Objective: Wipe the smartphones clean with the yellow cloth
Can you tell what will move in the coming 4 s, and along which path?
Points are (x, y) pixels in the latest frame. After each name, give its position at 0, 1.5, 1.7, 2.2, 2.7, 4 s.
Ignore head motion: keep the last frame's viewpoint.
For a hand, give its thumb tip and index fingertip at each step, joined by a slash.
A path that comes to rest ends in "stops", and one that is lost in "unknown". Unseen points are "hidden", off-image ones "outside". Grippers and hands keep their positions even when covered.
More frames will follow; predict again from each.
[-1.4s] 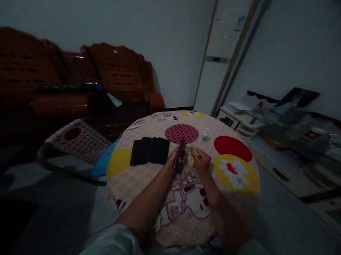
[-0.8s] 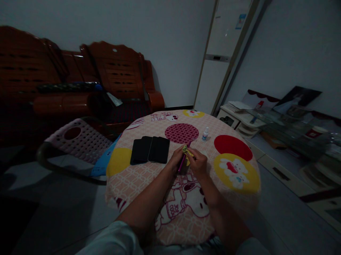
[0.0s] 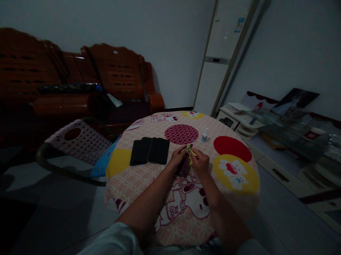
yellow cloth: (190, 152) (188, 154) (184, 156) (181, 157) (181, 156) (183, 155)
dark smartphone with purple edges: (184, 162) (174, 153) stops
left hand: (189, 149)/(188, 146) (165, 142)/(178, 144) (163, 143)/(177, 142) stops
right hand: (191, 153)/(188, 149) (189, 154)/(187, 150) (184, 157)/(183, 152) stops

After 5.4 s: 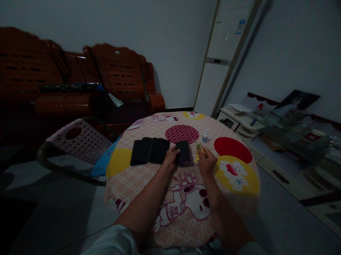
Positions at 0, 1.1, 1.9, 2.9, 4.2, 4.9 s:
yellow cloth: (199, 151) (195, 151) (190, 154) (194, 153) stops
dark smartphone with purple edges: (184, 153) (210, 157) stops
black smartphone: (159, 150) (159, 150) (179, 154) (186, 156) (186, 165) (185, 159)
left hand: (181, 150)/(180, 146) (190, 147)/(189, 142) (183, 158)/(177, 144) (178, 141)/(190, 143) (188, 146)/(199, 154) (182, 143)/(193, 149)
right hand: (200, 150)/(199, 147) (197, 151)/(195, 147) (191, 153)/(189, 149) (195, 152)/(193, 149) (195, 152)/(193, 148) (194, 153)/(191, 151)

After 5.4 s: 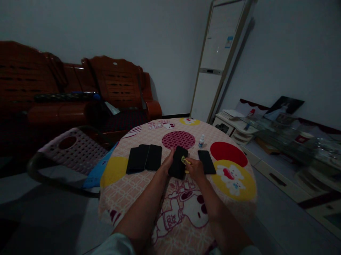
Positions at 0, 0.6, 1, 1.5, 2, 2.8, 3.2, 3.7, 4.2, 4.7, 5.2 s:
yellow cloth: (188, 160) (185, 162) (187, 159) (189, 158) (187, 158) (177, 165) (173, 169) (177, 164) stops
black smartphone: (178, 163) (179, 165) (180, 169) (180, 170) (181, 168) (180, 161) (177, 158) (178, 160) (174, 158) (170, 154) (171, 154)
left hand: (174, 148)/(184, 154) (177, 149)/(188, 154) (180, 150)/(191, 156) (181, 151)/(191, 156) (179, 150)/(190, 154) (179, 151)/(188, 155) (174, 150)/(184, 152) (175, 149)/(186, 153) (168, 148)/(180, 151) (164, 147)/(174, 148) (163, 147)/(174, 148)

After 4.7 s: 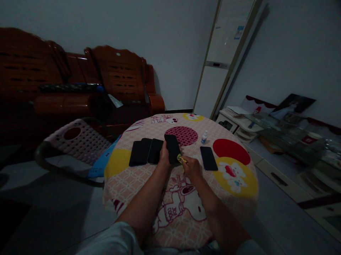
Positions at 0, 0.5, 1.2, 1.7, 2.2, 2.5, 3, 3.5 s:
yellow cloth: (181, 159) (179, 160) (180, 161) (187, 157) (181, 162) (189, 156) (185, 158) (176, 163)
black smartphone: (173, 149) (173, 149) (174, 150) (180, 158) (176, 155) (180, 160) (180, 160) (178, 156)
left hand: (166, 142)/(177, 143) (166, 142)/(176, 143) (168, 142)/(180, 144) (179, 147)/(185, 150) (174, 144)/(184, 148) (182, 149)/(189, 153) (181, 149)/(186, 152) (178, 147)/(186, 152)
right hand: (181, 161)/(177, 161) (181, 162)/(176, 161) (182, 162)/(178, 161) (187, 157)/(184, 156) (181, 162)/(178, 161) (189, 155)/(186, 154) (185, 159)/(182, 157) (178, 165)/(174, 163)

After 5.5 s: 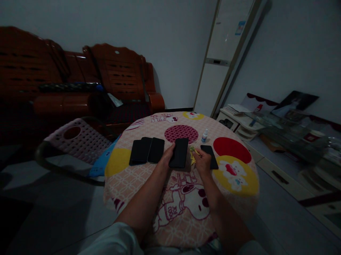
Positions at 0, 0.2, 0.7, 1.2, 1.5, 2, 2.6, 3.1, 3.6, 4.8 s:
yellow cloth: (192, 154) (191, 154) (187, 156) (192, 153) (193, 153) (192, 153) (194, 153) (192, 153) (183, 159) (184, 158)
right hand: (193, 151)/(191, 149) (191, 152)/(189, 150) (187, 155)/(185, 152) (192, 151)/(191, 148) (194, 150)/(193, 147) (192, 151)/(191, 147) (195, 150)/(193, 146) (192, 151)/(191, 147) (183, 157)/(181, 153) (184, 157)/(182, 153)

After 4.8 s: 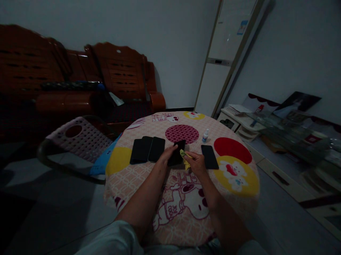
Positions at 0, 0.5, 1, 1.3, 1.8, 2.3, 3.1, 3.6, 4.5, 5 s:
yellow cloth: (184, 157) (184, 157) (181, 156) (178, 157) (176, 157) (170, 161) (170, 162) (177, 157) (203, 149) (208, 150)
black smartphone: (176, 154) (176, 152) (175, 151) (176, 150) (176, 150) (176, 149) (176, 149) (179, 148) (186, 145) (191, 148)
right hand: (184, 156)/(182, 153) (184, 156)/(182, 153) (183, 160)/(179, 153) (181, 161)/(176, 155) (181, 161)/(176, 154) (175, 165)/(170, 159) (175, 165)/(170, 159) (181, 160)/(176, 155) (205, 147)/(203, 148) (209, 147)/(207, 148)

